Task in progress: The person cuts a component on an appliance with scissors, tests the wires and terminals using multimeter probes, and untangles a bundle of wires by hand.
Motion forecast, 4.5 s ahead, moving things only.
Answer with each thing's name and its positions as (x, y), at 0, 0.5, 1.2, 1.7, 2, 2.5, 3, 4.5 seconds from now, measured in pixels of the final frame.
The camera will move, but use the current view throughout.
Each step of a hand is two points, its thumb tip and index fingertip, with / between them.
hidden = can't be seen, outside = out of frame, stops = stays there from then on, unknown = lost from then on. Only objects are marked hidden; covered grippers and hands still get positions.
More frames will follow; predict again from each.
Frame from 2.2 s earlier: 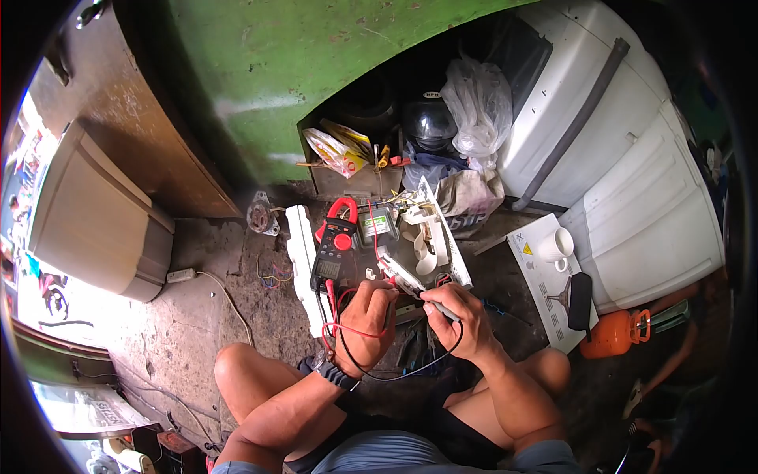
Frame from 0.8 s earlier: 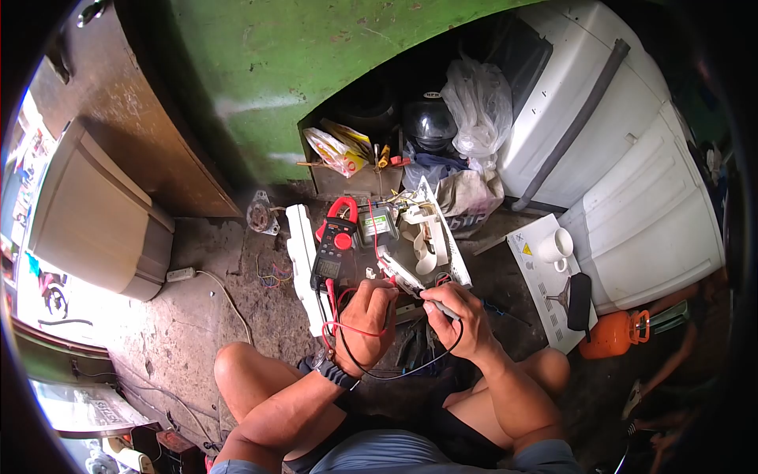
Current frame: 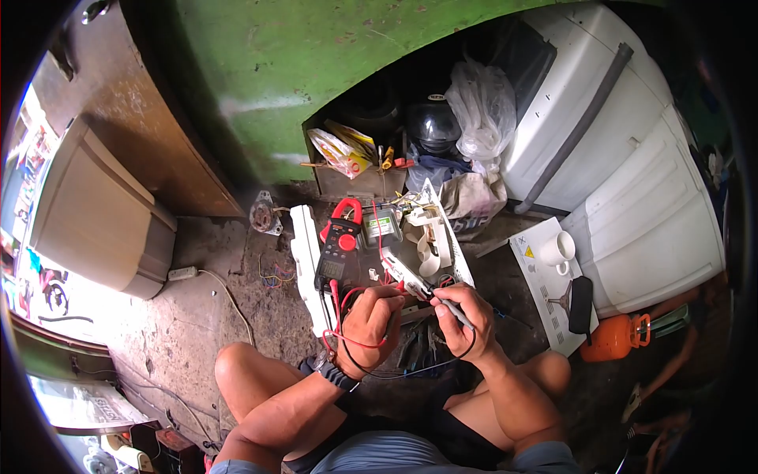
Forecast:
red multimeter probe: (393, 308) (394, 308) (393, 308) (388, 322) (377, 316) (365, 279) (366, 286) (372, 292)
black and gray multimeter probe: (456, 312) (456, 312) (455, 309) (452, 294) (449, 290) (455, 298) (447, 297) (448, 288)
red fuse wire: (379, 231) (379, 231) (379, 231) (379, 231) (380, 228) (372, 236) (362, 245) (364, 243)
left hand: (396, 307)/(398, 299) (395, 307)/(399, 299) (395, 307)/(399, 299) (396, 307)/(396, 297) (388, 307)/(390, 296) (390, 275)/(389, 266) (393, 280)/(387, 273) (399, 279)/(402, 274)
right hand: (438, 305)/(438, 292) (439, 304)/(439, 291) (439, 303)/(441, 289) (433, 289)/(437, 270) (426, 291)/(433, 274) (437, 297)/(440, 283) (428, 288)/(432, 283) (434, 282)/(441, 277)

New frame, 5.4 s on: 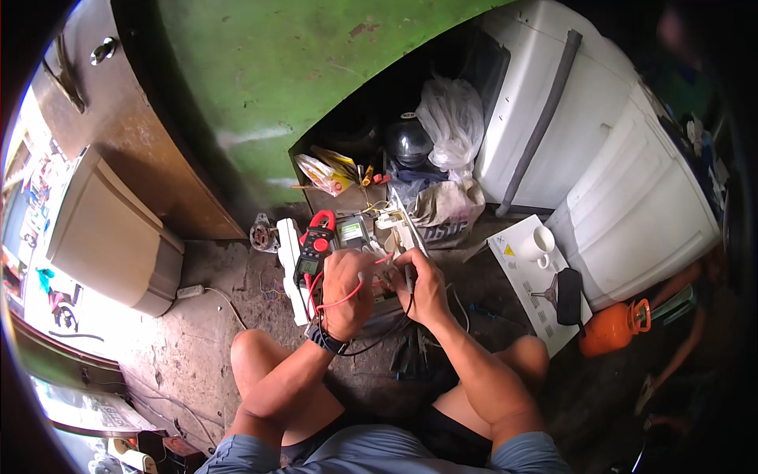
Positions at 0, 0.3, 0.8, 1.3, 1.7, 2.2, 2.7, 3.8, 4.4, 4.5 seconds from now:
white plastic fuse holder: (381, 257) (383, 256) (379, 259) (381, 258) (403, 239) (416, 226) (407, 221) (516, 272) stops
red multimeter probe: (371, 264) (354, 273) (338, 274) (336, 282) (338, 273) (341, 309) (393, 357) (394, 352) (391, 358) (393, 362)
black and gray multimeter probe: (407, 273) (413, 271) (410, 272) (408, 271) (418, 253) (435, 238) (427, 231) (517, 286) stops
red fuse wire: hidden hidden hidden hidden (375, 276) (348, 267) (331, 269) stops
left hand: (370, 270)/(373, 260) (364, 271)/(369, 264) (356, 269)/(359, 265) (362, 277)/(361, 274) (360, 271)/(361, 258) (357, 302)/(335, 272) (398, 358)/(399, 340) (405, 354)/(405, 348) (399, 356)/(399, 348) (400, 358)/(399, 351)
right hand: (394, 271)/(402, 263) (396, 268)/(404, 261) (395, 271)/(403, 261) (393, 273)/(400, 262) (407, 251)/(418, 242) (421, 236)/(429, 231) (413, 227)/(419, 222) (517, 279)/(524, 281) stops

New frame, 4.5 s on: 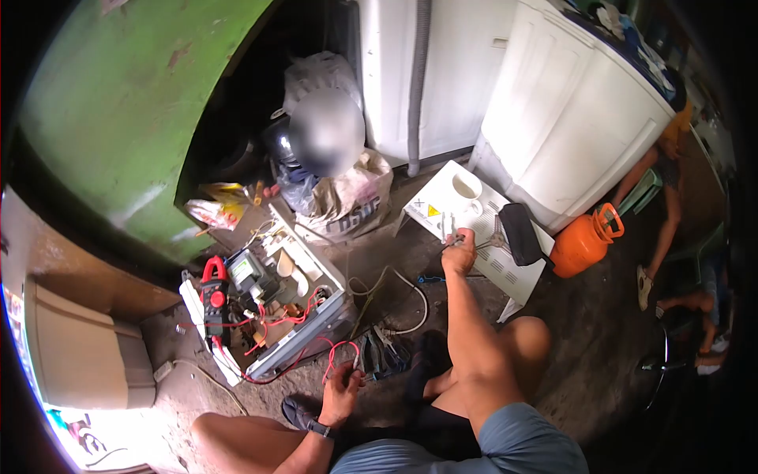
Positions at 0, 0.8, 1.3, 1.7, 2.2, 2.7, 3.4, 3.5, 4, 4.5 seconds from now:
white plastic fuse holder: (448, 225) (434, 235) stops
red multimeter probe: (349, 378) (341, 395) (298, 390) (282, 400) (250, 359) (251, 351) (251, 346) stops
black and gray multimeter probe: (455, 241) (332, 383) (324, 386) (311, 396) (318, 334) (305, 344) stops
left hand: (354, 372)/(353, 364) (338, 402)/(342, 387) (297, 398)/(305, 390) (293, 407)/(299, 383) (259, 371)/(248, 360) (257, 364)/(249, 357) stops
right hand: (448, 236)/(460, 231) (320, 401)/(306, 378) (310, 398)/(304, 386) (298, 407)/(289, 396) (304, 335)/(304, 318) (291, 351)/(289, 328) stops

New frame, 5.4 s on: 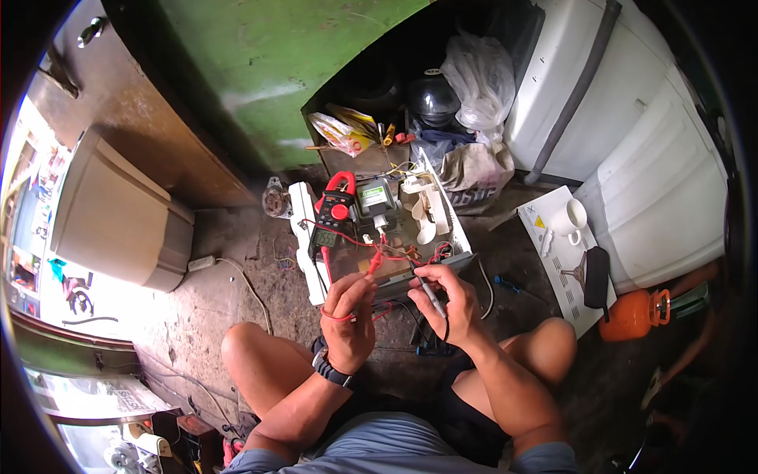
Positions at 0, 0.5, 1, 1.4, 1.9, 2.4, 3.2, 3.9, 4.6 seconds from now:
red multimeter probe: (372, 270) (371, 269) (373, 268) (373, 268) (373, 271) (376, 276) (383, 284) stops
left hand: (371, 291)/(369, 279) (367, 291)/(370, 278) (365, 290)/(369, 276) (365, 289)/(369, 277) (363, 292)/(367, 279) (370, 298)/(369, 286) (378, 301)/(377, 293) stops

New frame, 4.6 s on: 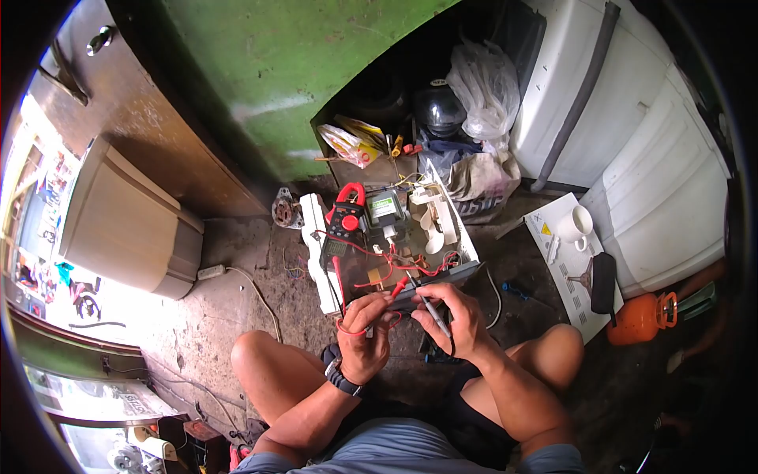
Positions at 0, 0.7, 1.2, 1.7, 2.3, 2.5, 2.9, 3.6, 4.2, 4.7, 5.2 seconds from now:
red multimeter probe: (394, 292) (390, 339) (381, 358) (365, 356) (375, 362) (374, 350) (388, 337) (392, 327) (366, 340) (380, 333) (399, 326)
black and gray multimeter probe: (431, 309) (429, 328) (425, 331) (417, 334) (426, 338) (439, 328) (449, 278) (442, 281) (446, 294) (421, 335) (443, 318)
red fuse wire: (358, 248) (358, 248) (358, 248) (358, 248) (358, 248) (358, 248) (358, 248) (346, 269) (304, 307) (318, 332) (344, 339)
left hand: (388, 310)/(388, 300) (399, 343)/(400, 330) (392, 365)/(396, 356) (373, 361)/(377, 351) (386, 362)/(393, 352) (381, 350)/(385, 341) (375, 290)/(378, 270) (373, 270)/(379, 276) (332, 295)/(338, 291) (338, 299)/(346, 288) (365, 311)/(379, 301)
right hand: (415, 316)/(421, 291) (416, 329)/(417, 312) (413, 330)/(412, 313) (407, 337)/(406, 321) (411, 338)/(409, 328) (421, 327)/(421, 315) (435, 278)/(439, 263) (431, 276)/(433, 267) (422, 296)/(433, 279) (396, 338)/(402, 322) (418, 322)/(426, 299)

